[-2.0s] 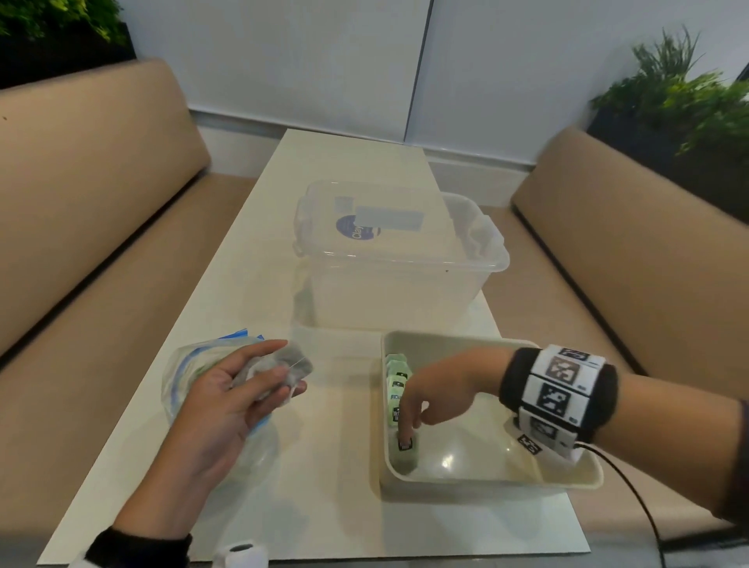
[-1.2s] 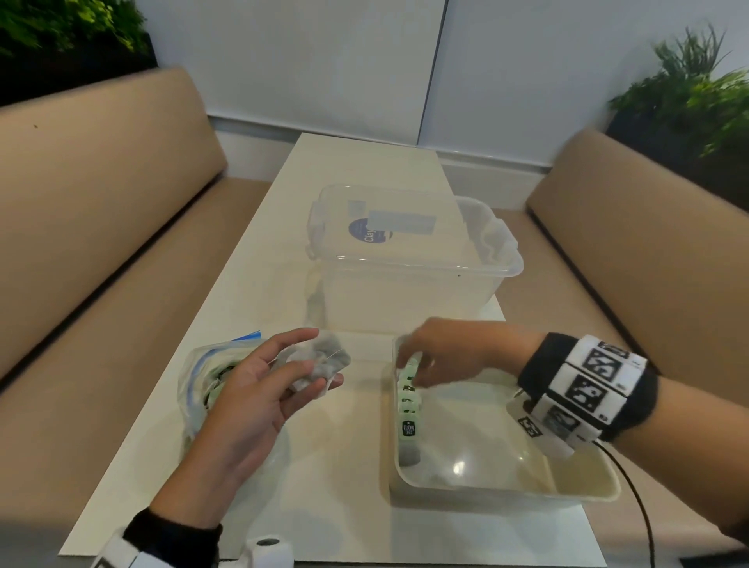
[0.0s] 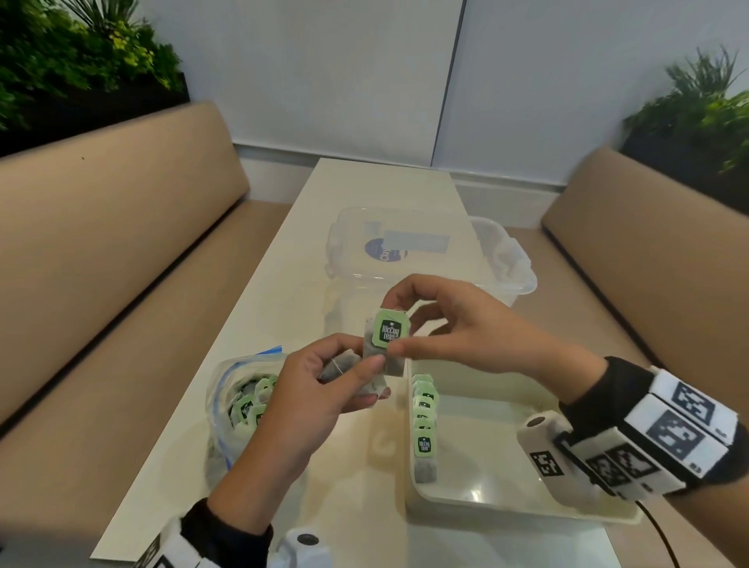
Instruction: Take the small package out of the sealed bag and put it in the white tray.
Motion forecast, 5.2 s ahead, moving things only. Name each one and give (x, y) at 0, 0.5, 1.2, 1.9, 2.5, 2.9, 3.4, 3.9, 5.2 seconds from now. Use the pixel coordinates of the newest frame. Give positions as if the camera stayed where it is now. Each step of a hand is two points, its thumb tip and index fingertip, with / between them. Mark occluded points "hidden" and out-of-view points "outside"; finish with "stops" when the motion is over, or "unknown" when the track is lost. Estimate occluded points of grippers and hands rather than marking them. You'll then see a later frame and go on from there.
tea bag with green tag: (386, 336) (379, 307) (445, 423) (425, 466) (429, 468) (429, 468) (429, 468) (429, 468) hidden
tea bag with green tag: (346, 370) (337, 351) (287, 380) (304, 374) (356, 352) (385, 323) (389, 332) (422, 364) (429, 478)
left hand: (382, 361)/(386, 353) (379, 338)/(381, 316) (286, 383)/(300, 351) (299, 383)/(308, 359) (365, 360)/(346, 350) (394, 400)/(357, 305) (387, 362)/(395, 344) (388, 414)/(357, 319) (274, 383)/(280, 369)
right hand: (388, 346)/(385, 317) (388, 275)/(390, 277) (463, 389)/(440, 414) (448, 435)/(421, 452) (382, 353)/(371, 340) (389, 300)/(376, 293) (392, 297)/(379, 314) (442, 336)/(421, 352) (449, 446)/(424, 464)

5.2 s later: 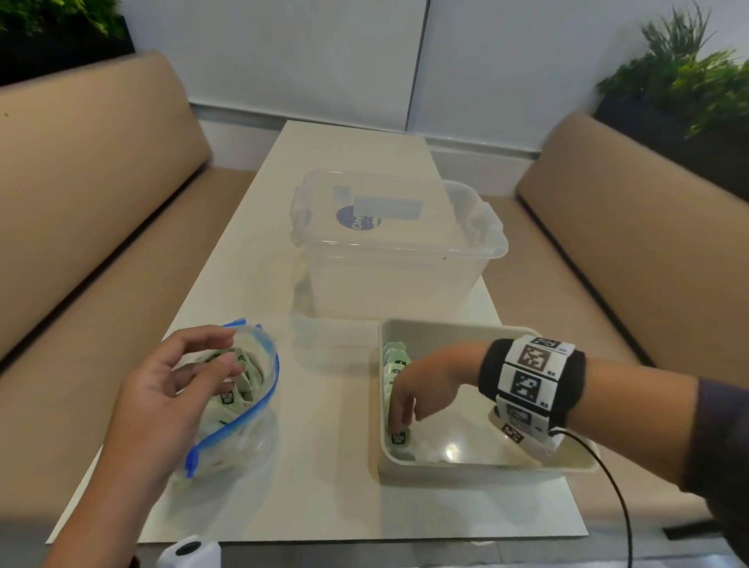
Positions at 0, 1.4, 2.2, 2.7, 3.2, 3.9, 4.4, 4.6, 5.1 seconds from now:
tea bag with green tag: hidden hidden (266, 324) (338, 326) (342, 320) (345, 297) (369, 298) (410, 371) (406, 446)
tea bag with green tag: hidden hidden (241, 377) (308, 370) (314, 375) (317, 364) (306, 371) (258, 372) (244, 385)
left hand: (231, 355)/(237, 341) (204, 419)/(180, 373) (257, 337)/(293, 325) (326, 332)/(346, 325) (328, 337)/(347, 322) (353, 353)/(358, 316) (327, 343)/(334, 333) (284, 344)/(292, 337) (265, 349)/(274, 341)
right hand: (420, 410)/(395, 429) (213, 395)/(208, 382) (249, 341)/(253, 323) (333, 341)/(325, 298) (332, 296)/(338, 299) (347, 283)/(335, 274) (386, 275)/(381, 273) (421, 351)/(410, 363) (420, 403)/(400, 432)

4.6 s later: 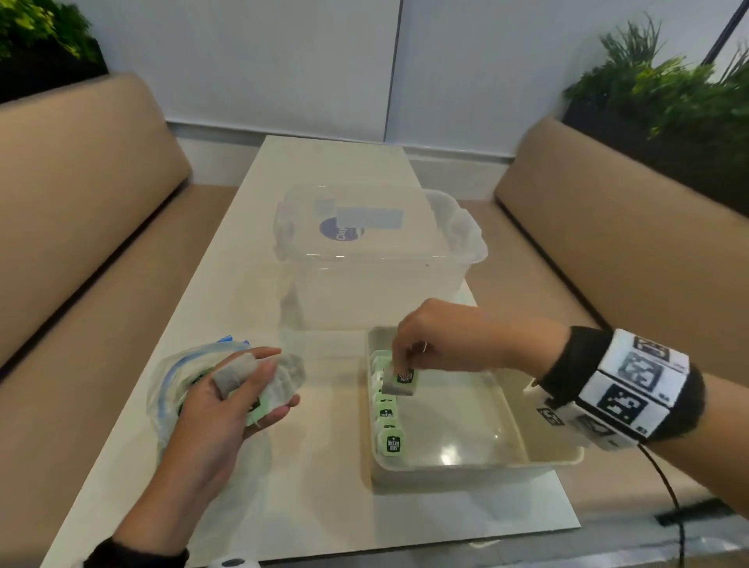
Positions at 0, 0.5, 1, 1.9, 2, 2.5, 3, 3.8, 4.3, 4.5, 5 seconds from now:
tea bag with green tag: (399, 378) (399, 454) (394, 455) (390, 445) (389, 439) stops
tea bag with green tag: hidden hidden hidden (288, 379) (299, 371) (344, 318) (363, 315) (361, 308) (431, 361) (422, 386) (406, 371)
tea bag with green tag: (248, 390) (235, 404) (231, 412) (254, 404) (264, 396) (305, 367) (322, 368) (307, 347) (257, 372) (239, 371) (236, 373)
left hand: (273, 360)/(281, 352) (254, 367)/(263, 357) (250, 376)/(261, 365) (268, 379)/(286, 364) (273, 370)/(296, 358) (311, 337)/(333, 322) (352, 356)/(364, 330) (350, 333)/(353, 318) (300, 354)/(291, 344) (278, 373)/(279, 345) (282, 375)/(282, 347)
right hand: (408, 358)/(399, 370) (411, 409)/(393, 439) (418, 415)/(394, 440) (405, 424)/(383, 429) (386, 393)/(371, 390) (352, 309)/(351, 305) (364, 301)/(351, 303) (380, 295)/(382, 299) (434, 340)/(421, 356) (441, 355)/(419, 378) (433, 350)/(405, 362)

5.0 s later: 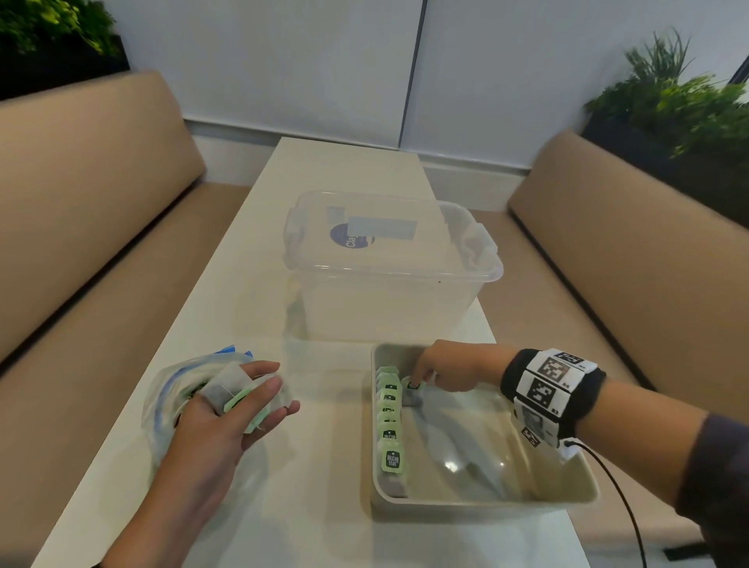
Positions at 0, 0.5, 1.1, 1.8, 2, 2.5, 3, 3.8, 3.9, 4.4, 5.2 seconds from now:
tea bag with green tag: (235, 394) (272, 410) (316, 398) (366, 356) (348, 350) (344, 328) (347, 344) (422, 402) (417, 398) (411, 393) (411, 405)
tea bag with green tag: hidden (302, 400) (316, 403) (335, 406) (335, 395) (335, 378) (366, 392) (289, 393) (287, 393) (303, 386) (328, 351)
left hand: (283, 403)/(285, 364) (277, 392)/(306, 378) (309, 370)/(342, 373) (356, 401)/(358, 376) (361, 384)/(370, 367) (360, 364)/(367, 338) (371, 370)/(389, 356) (287, 389)/(303, 366) (286, 387)/(301, 366) (293, 390)/(309, 368) (347, 390)/(326, 351)
right hand: (441, 370)/(411, 380) (442, 372)/(407, 376) (334, 385)/(339, 358) (346, 346)/(331, 351) (331, 351)/(316, 323) (336, 307)/(332, 298) (328, 324)/(326, 307) (441, 386)/(425, 395) (438, 383)/(423, 394) (439, 382)/(415, 380) (337, 325)/(326, 313)

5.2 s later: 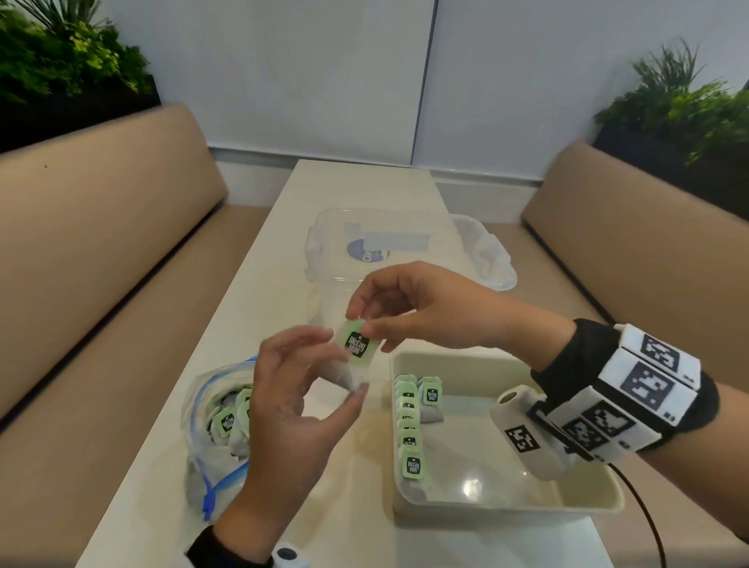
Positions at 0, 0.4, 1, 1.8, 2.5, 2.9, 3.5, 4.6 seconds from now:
tea bag with green tag: (352, 354) (353, 316) (441, 373) (432, 409) hidden hidden hidden hidden
left hand: (371, 390)/(351, 353) (372, 351)/(342, 295) (335, 369)/(321, 343) (249, 381)/(258, 363) (238, 482)/(186, 420) (276, 495)/(214, 420) (279, 483)/(225, 418) (272, 408)/(215, 323)
right hand: (360, 330)/(349, 319) (356, 290)/(339, 268) (453, 346)/(435, 368) (463, 390)/(435, 395) (236, 427)/(250, 421) (243, 448)/(239, 415) (236, 429)/(236, 434) (239, 345)/(228, 347)

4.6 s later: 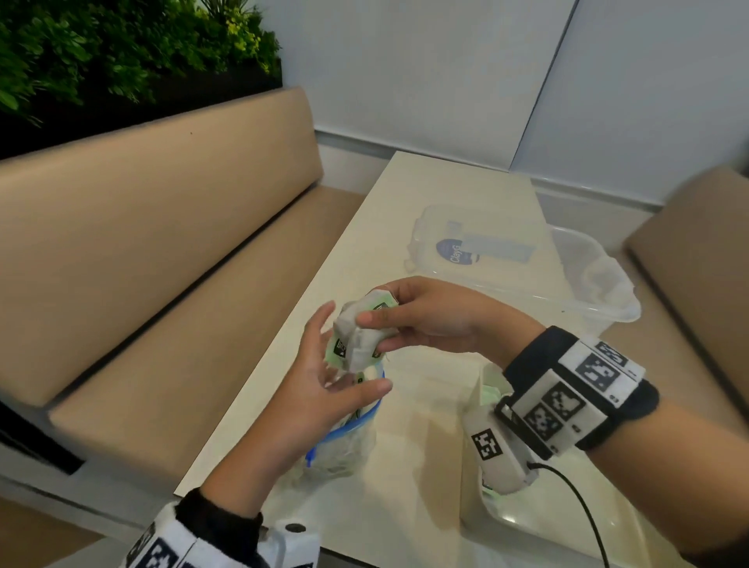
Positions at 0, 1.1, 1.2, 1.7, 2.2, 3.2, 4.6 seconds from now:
tea bag with green tag: (377, 314) (479, 355) (481, 352) (509, 327) (512, 353) (517, 435) (542, 438)
tea bag with green tag: hidden (478, 396) (481, 397) (497, 416) (506, 414) (403, 397) (474, 356)
bunch of tea bags: (348, 343) (451, 388) (452, 389) (473, 416) (477, 402) (385, 401) (451, 397)
left hand: (392, 388)/(344, 296) (475, 367)/(485, 352) (478, 368)/(486, 350) (496, 391)/(508, 387) (513, 384)/(520, 368) (399, 388)/(409, 376) (481, 391)/(478, 359)
right hand: (360, 320)/(348, 320) (477, 354)/(478, 346) (483, 344)/(480, 344) (507, 307)/(494, 287) (506, 335)/(491, 310) (554, 423)/(519, 433) (485, 340)/(474, 332)

